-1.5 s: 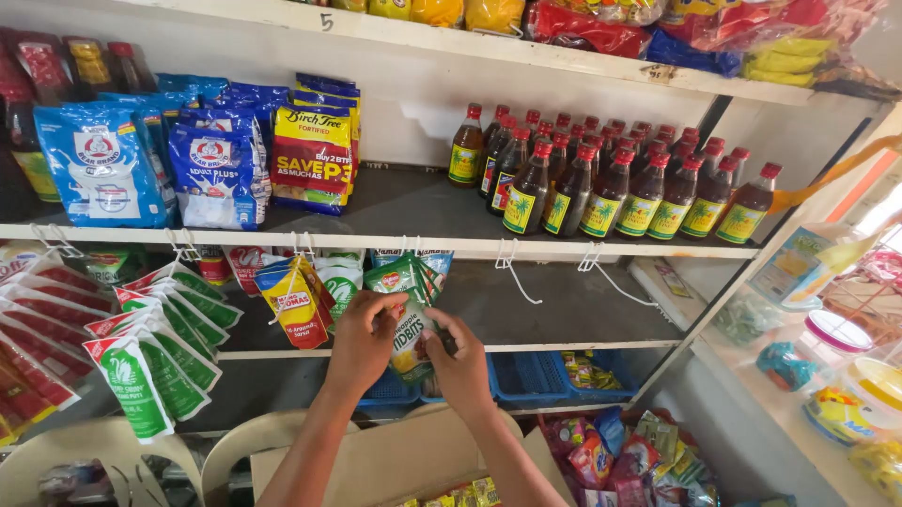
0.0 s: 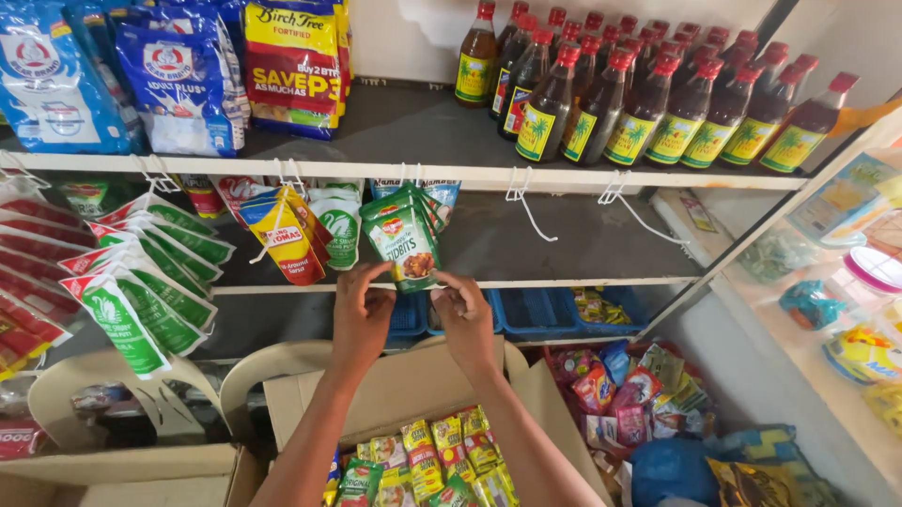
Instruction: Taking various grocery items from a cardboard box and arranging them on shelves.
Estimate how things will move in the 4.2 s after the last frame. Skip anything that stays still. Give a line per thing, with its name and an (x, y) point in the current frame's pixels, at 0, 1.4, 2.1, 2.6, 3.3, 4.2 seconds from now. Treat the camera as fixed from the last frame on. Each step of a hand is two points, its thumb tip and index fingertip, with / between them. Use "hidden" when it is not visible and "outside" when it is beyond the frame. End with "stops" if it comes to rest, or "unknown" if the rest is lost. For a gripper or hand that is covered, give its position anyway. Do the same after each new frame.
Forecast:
green Del Monte tomato sauce pouch: (452, 496) (460, 504) outside (412, 472) (390, 384) (382, 326)
left hand: (390, 297)/(390, 265) outside outside (410, 492)/(407, 485) (384, 370)/(386, 371) (389, 334)/(379, 283)
right hand: (436, 294)/(435, 277) outside/(483, 487) outside (432, 476)/(428, 468) (415, 387)/(412, 374) (435, 331)/(440, 306)

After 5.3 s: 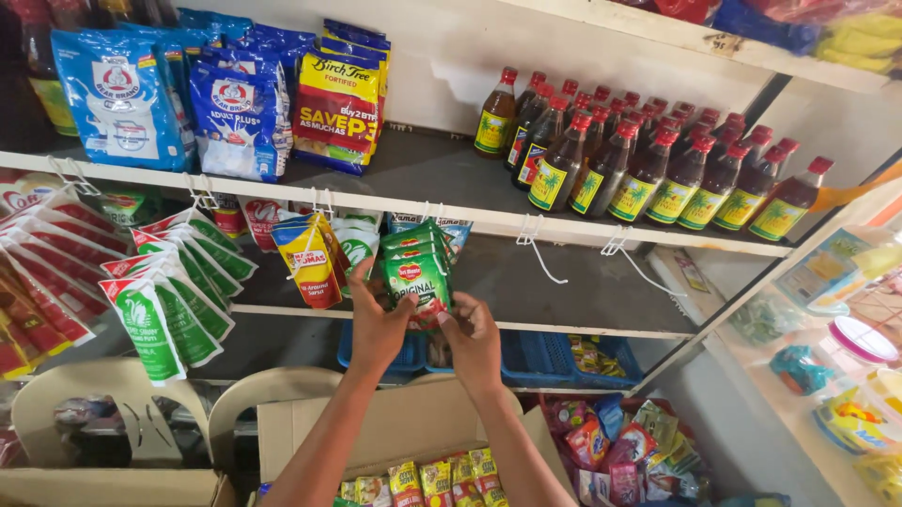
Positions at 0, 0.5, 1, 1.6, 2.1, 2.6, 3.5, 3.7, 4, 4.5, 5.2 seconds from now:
green Del Monte tomato sauce pouch: outside outside outside outside outside outside (402, 504) (411, 480) (425, 454) (413, 385) (421, 311)
left hand: (414, 297)/(376, 261) (414, 377)/(386, 346) outside outside outside outside (399, 501)/(401, 494) (413, 469)/(412, 464) (426, 443)/(427, 430) (418, 398)/(395, 360) (428, 332)/(409, 285)
right hand: (442, 316)/(450, 298) (453, 350)/(457, 342) outside outside outside outside outside/(409, 505) (426, 501)/(428, 491) (444, 447)/(442, 445) (437, 409)/(443, 379) (446, 359)/(453, 325)

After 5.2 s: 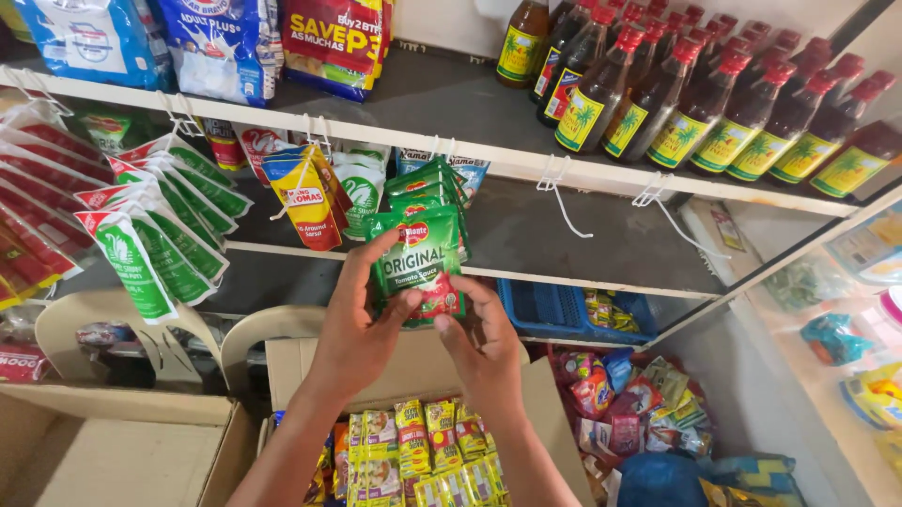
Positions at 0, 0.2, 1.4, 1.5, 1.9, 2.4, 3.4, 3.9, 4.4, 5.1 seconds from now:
green Del Monte tomato sauce pouch: (417, 201) (417, 201) (417, 201) (417, 201) (417, 201) (417, 201) (423, 237) (408, 265) (337, 264) (318, 262)
green Del Monte tomato sauce pouch: (419, 263) (421, 260) (426, 315) (414, 309) (404, 325) (411, 287) (475, 317) (473, 308) (447, 298) (402, 275)
left hand: (419, 293)/(400, 236) (423, 287)/(401, 229) (446, 347)/(442, 299) (414, 321)/(430, 303) (390, 303)/(410, 296) (414, 320)/(375, 258) (433, 259)/(406, 250) (414, 279)/(410, 257) (352, 281)/(338, 265) (369, 288)/(336, 274)
right hand: (441, 321)/(452, 282) (451, 315)/(454, 279) (424, 379)/(422, 345) (427, 374)/(423, 339) (442, 344)/(454, 316) (450, 306)/(463, 283) (507, 341)/(527, 317) (508, 335)/(528, 311) (490, 320)/(504, 298) (448, 297)/(450, 274)

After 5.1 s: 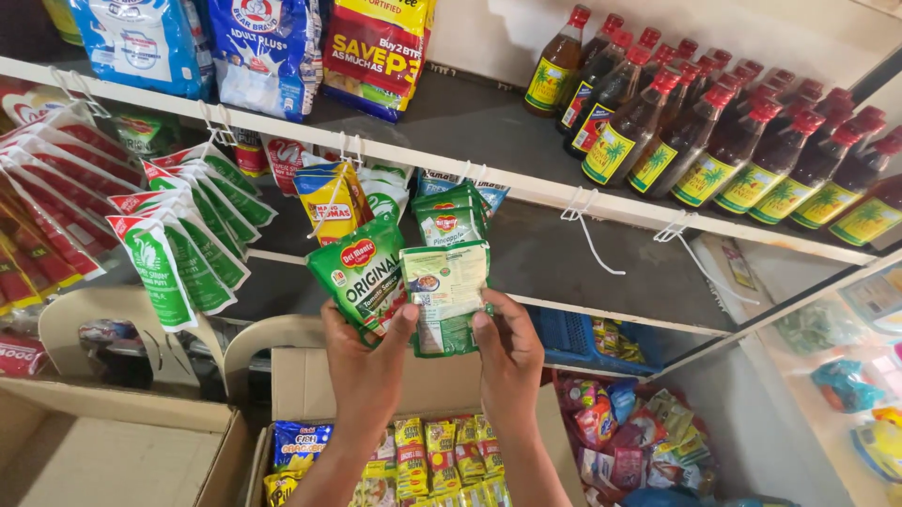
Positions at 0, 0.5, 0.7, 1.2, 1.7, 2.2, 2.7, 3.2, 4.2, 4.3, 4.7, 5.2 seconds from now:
green Del Monte tomato sauce pouch: (362, 279) (340, 320) (355, 326) (421, 315) (445, 294) (445, 300) (449, 294) (450, 265) (464, 266) stops
green Del Monte tomato sauce pouch: (447, 297) (439, 262) (445, 265) (438, 237) (438, 237) (438, 237) (438, 237) hidden hidden hidden hidden hidden
strip of yellow sinigang mix sachets: (376, 472) (376, 472) (376, 472) (376, 472) (376, 472) (376, 472) (376, 472) (376, 472) (376, 472) (376, 472) (376, 472) (360, 400)
left hand: (409, 307)/(373, 290) (366, 339)/(340, 324) (373, 344)/(354, 331) (429, 329)/(416, 300) (444, 313)/(409, 254) (445, 319)/(412, 259) (450, 314)/(415, 254) (443, 281)/(409, 240) outside outside outside/(374, 499) (416, 464)/(401, 465)
right hand: (481, 318)/(483, 295) (465, 282)/(467, 261) (472, 289)/(476, 274) (449, 334)/(461, 295) (469, 317)/(486, 281) (472, 323)/(488, 285) (471, 314)/(489, 267) (469, 305)/(487, 263) outside outside outside outside

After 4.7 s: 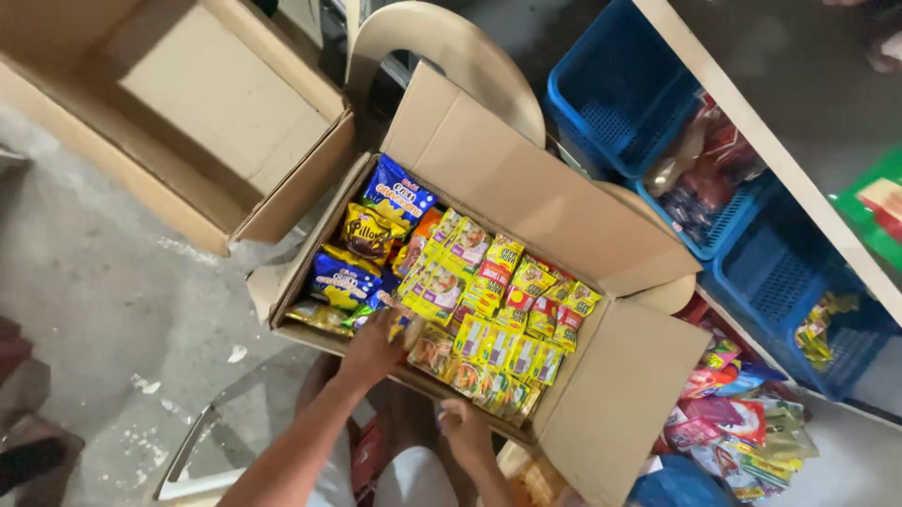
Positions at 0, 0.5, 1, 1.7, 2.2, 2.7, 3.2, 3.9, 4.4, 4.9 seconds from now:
strip of yellow sinigang mix sachets: (443, 268) (459, 254) (434, 278) (434, 331) (483, 383) (501, 379) outside outside outside hidden
left hand: (401, 331)/(394, 309) (455, 300)/(440, 290) (443, 321)/(431, 306) (460, 423)/(445, 383) (370, 388)/(356, 334) (440, 346)/(463, 317) outside unknown
right hand: (442, 416)/(444, 405) (443, 378)/(441, 376) (469, 325)/(474, 315) (462, 366)/(439, 367) (482, 424)/(503, 372) outside/(623, 409) outside outside outside unknown

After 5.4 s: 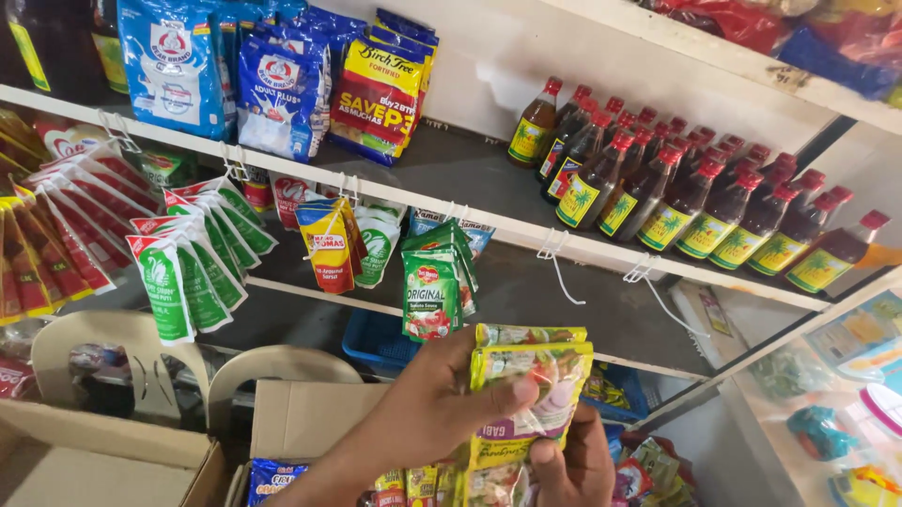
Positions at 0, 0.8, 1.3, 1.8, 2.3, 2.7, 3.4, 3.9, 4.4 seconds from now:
strip of yellow sinigang mix sachets: (524, 420) (535, 208) (474, 134) (445, 152) (435, 137) (434, 142) (439, 146) hidden hidden
left hand: (526, 388)/(533, 363) (421, 156)/(419, 156) (413, 166)/(410, 160) (424, 161)/(410, 148) (431, 166)/(425, 141) (428, 162)/(421, 148) (433, 167)/(414, 129) unknown
right hand: (546, 443)/(552, 404) (554, 169)/(548, 171) (483, 98)/(480, 116) (452, 139)/(458, 152) (448, 136)/(448, 147) (448, 143)/(453, 152) (459, 136)/(463, 160) unknown

